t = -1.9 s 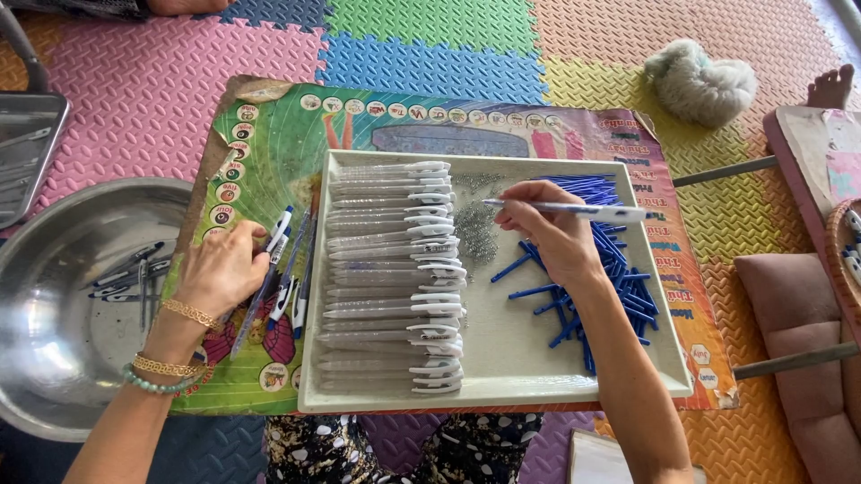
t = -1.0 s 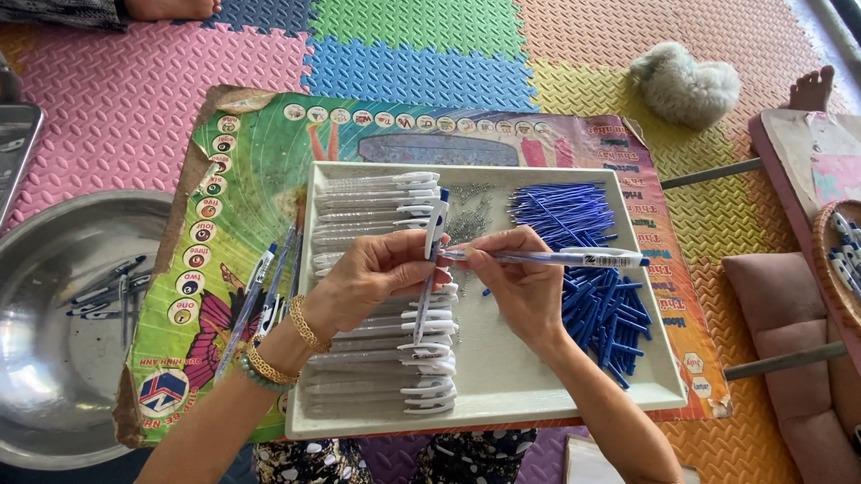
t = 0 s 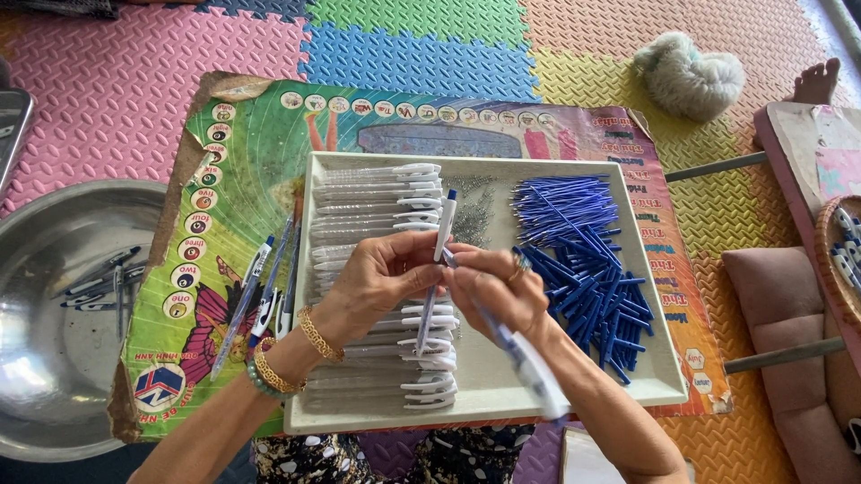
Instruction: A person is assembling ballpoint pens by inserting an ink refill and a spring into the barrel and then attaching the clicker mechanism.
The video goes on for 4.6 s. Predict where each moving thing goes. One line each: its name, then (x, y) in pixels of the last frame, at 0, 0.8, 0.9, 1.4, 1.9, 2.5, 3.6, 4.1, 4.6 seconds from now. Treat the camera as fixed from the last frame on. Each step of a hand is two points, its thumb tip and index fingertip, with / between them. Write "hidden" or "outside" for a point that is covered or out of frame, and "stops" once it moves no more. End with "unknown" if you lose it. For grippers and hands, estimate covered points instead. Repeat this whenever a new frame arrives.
white and blue ballpoint pen: (511, 343) (542, 222) (567, 219) (566, 270) (548, 281) (608, 284) (532, 269) (490, 368) (675, 217)
clear pen with white clip: (435, 274) (433, 326) (437, 313) (433, 291) (434, 284) (417, 273) (438, 292) (409, 322) (400, 283)
left hand: (448, 271)/(454, 234) (438, 324)/(463, 289) (443, 315)/(469, 275) (438, 290)/(454, 256) (447, 290)/(453, 248) (424, 256)/(446, 244) (449, 293)/(463, 291) (444, 335)/(450, 340) (425, 284)/(438, 265)
right hand: (448, 269)/(451, 276) (490, 254)/(483, 262) (521, 235)/(491, 250) (464, 274)/(478, 267) (450, 269)/(469, 266) (516, 249)/(522, 254) (504, 264)/(512, 302) (485, 315)/(491, 323) (629, 233)/(603, 286)

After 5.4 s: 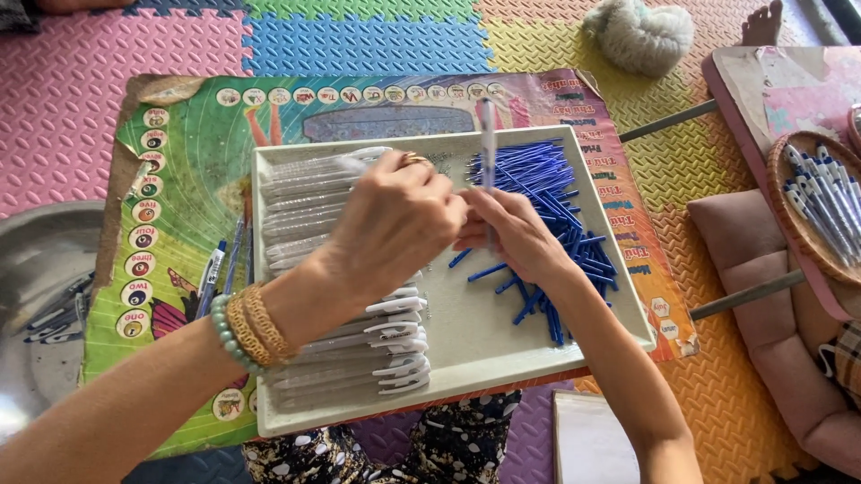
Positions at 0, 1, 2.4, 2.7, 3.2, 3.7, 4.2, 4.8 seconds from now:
white and blue ballpoint pen: (488, 168) (530, 146) (579, 141) (615, 116) (608, 133) (594, 151) (496, 196) (504, 215)
clear pen with white clip: (397, 188) (336, 167) hidden hidden hidden hidden hidden hidden
clear pen with white clip: (206, 298) (206, 298) (206, 298) (206, 298) (204, 312) (229, 255) (384, 242) (395, 245)
left hand: (438, 205)/(441, 211) (351, 192)/(366, 192) (383, 208)/(391, 195) (233, 250)/(221, 226) (214, 311)/(205, 295) (238, 254)/(243, 216) (388, 238)/(403, 205) (405, 247)/(410, 205)
right hand: (469, 191)/(447, 208) (522, 167)/(524, 169) (574, 161)/(576, 158) (584, 140)/(570, 158) (589, 141)/(560, 165) (549, 150)/(524, 174) (420, 215)/(432, 204) (414, 220)/(430, 214)

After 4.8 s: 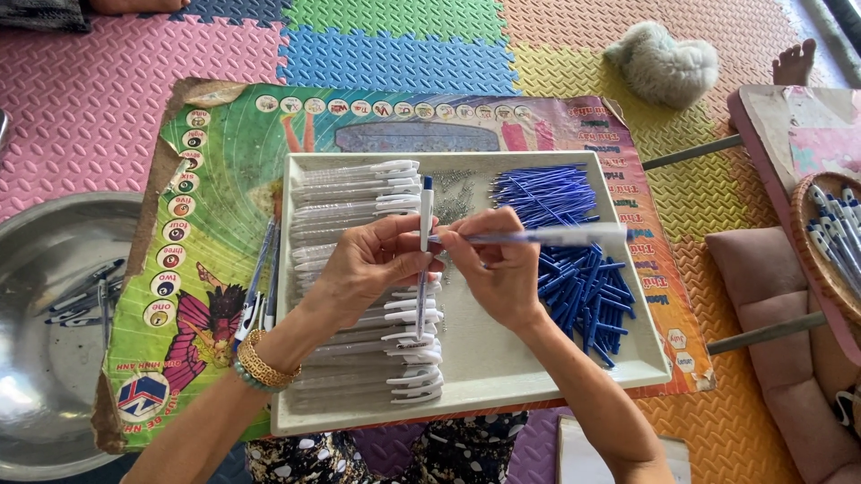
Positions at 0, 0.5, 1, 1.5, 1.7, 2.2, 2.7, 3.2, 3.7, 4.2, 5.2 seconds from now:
white and blue ballpoint pen: (531, 237) (601, 231) (499, 194) (628, 140) (660, 179) (578, 205) (582, 178) (566, 197) (570, 193) (581, 183) (642, 161)
clear pen with white clip: (424, 258) (419, 272) (417, 315) (416, 337) (409, 340) (419, 326) (386, 241) (376, 199) (374, 211) (352, 265) (362, 267)
blue clicker plunger: hidden hidden hidden (556, 191) (595, 228) hidden hidden hidden hidden hidden hidden
thin blue ink refill: hidden hidden hidden (479, 242) (483, 242) (498, 234) (494, 224) (500, 225) (490, 232) (490, 232) hidden
left hand: (431, 260)/(438, 220) (427, 270)/(442, 237) (425, 312)/(453, 260) (426, 333)/(459, 268) (423, 332)/(460, 270) (437, 318)/(472, 261) (394, 242)/(420, 244) (398, 223)/(409, 221) (378, 233)/(384, 205) (330, 255)/(312, 234) (278, 243)/(271, 223)
right hand: (443, 235)/(459, 231) (496, 209)/(486, 232) (464, 231)/(453, 237) (600, 159)/(578, 182) (631, 200)/(619, 214) (547, 214)/(521, 215) (548, 180)/(528, 194) (541, 192)/(523, 200) (540, 192)/(522, 200) (544, 186)/(524, 197) (620, 170)/(622, 165)

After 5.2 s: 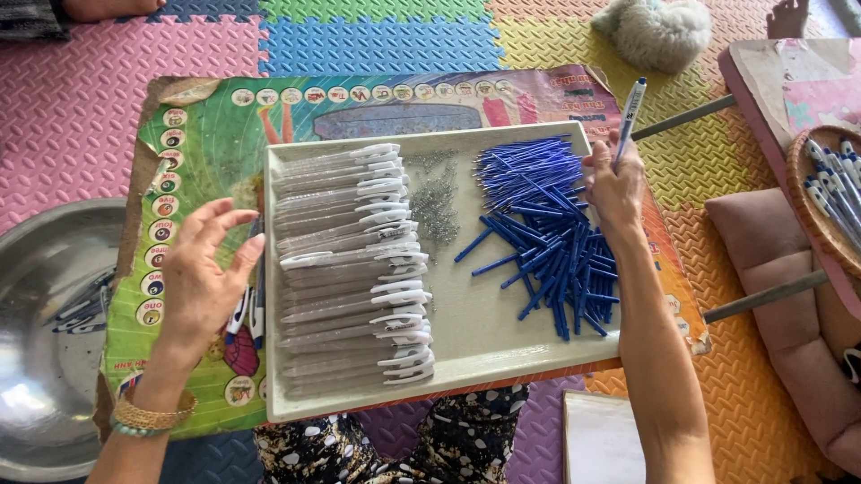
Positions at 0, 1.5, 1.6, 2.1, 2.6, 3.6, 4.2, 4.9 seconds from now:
white and blue ballpoint pen: (626, 128) (508, 179) (489, 195) (519, 177) (560, 189) (518, 235) (512, 232) (505, 194)
clear pen with white clip: (248, 278) (344, 212) (327, 202) (369, 250) (384, 269) (382, 255) (379, 255) (386, 288)
left hand: (259, 237)/(250, 217) (361, 213)/(365, 190) (340, 198)/(335, 180) (358, 278)/(381, 220) (406, 269)/(429, 239) (411, 264)/(416, 221) (411, 256)/(417, 223) (412, 291)/(430, 251)
right hand: (603, 139)/(606, 134) (454, 184)/(432, 215) (436, 204)/(417, 209) (476, 196)/(455, 204) (519, 181)/(457, 192) (416, 233)/(427, 228) (408, 231)/(418, 225) (435, 217)/(422, 222)

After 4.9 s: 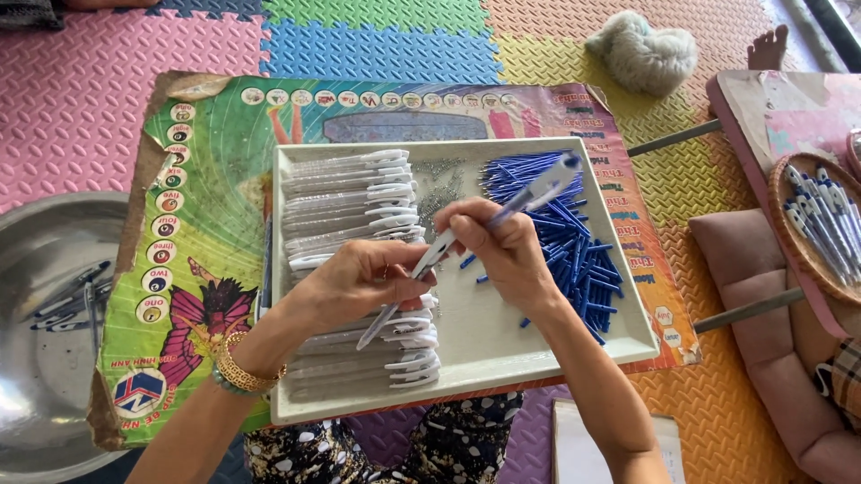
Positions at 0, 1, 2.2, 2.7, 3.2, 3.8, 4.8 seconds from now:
white and blue ballpoint pen: (522, 202) (580, 201) (597, 160) (643, 140) (613, 141) (595, 148) (634, 162)
clear pen with white clip: (408, 288) (416, 284) (374, 232) hidden hidden hidden hidden
clear pen with white clip: (265, 282) (265, 282) (265, 282) (265, 282) (265, 282) (265, 282) (233, 287)
thin blue ink refill: hidden (478, 229) (495, 201) hidden hidden hidden hidden
left hand: (423, 293)/(441, 255) (440, 284)/(471, 229) (372, 235)/(380, 239) (406, 289)/(405, 241) (309, 244)/(306, 209) (267, 270)/(262, 243) (213, 289)/(231, 267)
right hand: (453, 221)/(440, 225) (539, 220)/(515, 217) (568, 165)/(549, 180) (613, 149)/(592, 164) (584, 158)/(580, 185) (577, 161)/(586, 184) (600, 163)/(575, 186)

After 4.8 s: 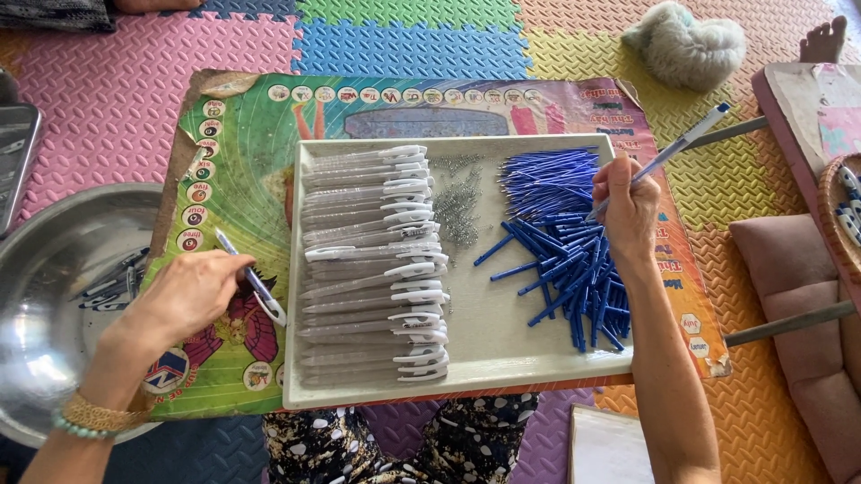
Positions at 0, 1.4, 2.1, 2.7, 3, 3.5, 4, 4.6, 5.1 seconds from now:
white and blue ballpoint pen: (659, 160) (538, 204) (538, 213) (530, 263) (528, 169) (656, 117) (634, 232) (534, 180) (585, 180)
clear pen with white clip: (252, 277) (423, 231) (424, 235) (419, 247) (421, 273) (413, 305) (416, 256) (431, 181) (386, 180)
left hand: (234, 279)/(252, 259) (424, 237)/(439, 203) (433, 237)/(439, 213) (430, 239)/(440, 222) (432, 266)/(452, 246) (423, 301)/(458, 246) (433, 263)/(453, 238) (460, 199)/(467, 205) (386, 185)/(402, 191)
right hand: (621, 160)/(596, 185) (450, 205)/(464, 200) (450, 213)/(467, 210) (446, 230)/(456, 236) (474, 199)/(454, 197) (620, 138)/(588, 160) (616, 237)/(626, 254) (507, 193)/(487, 201) (546, 198)/(538, 203)

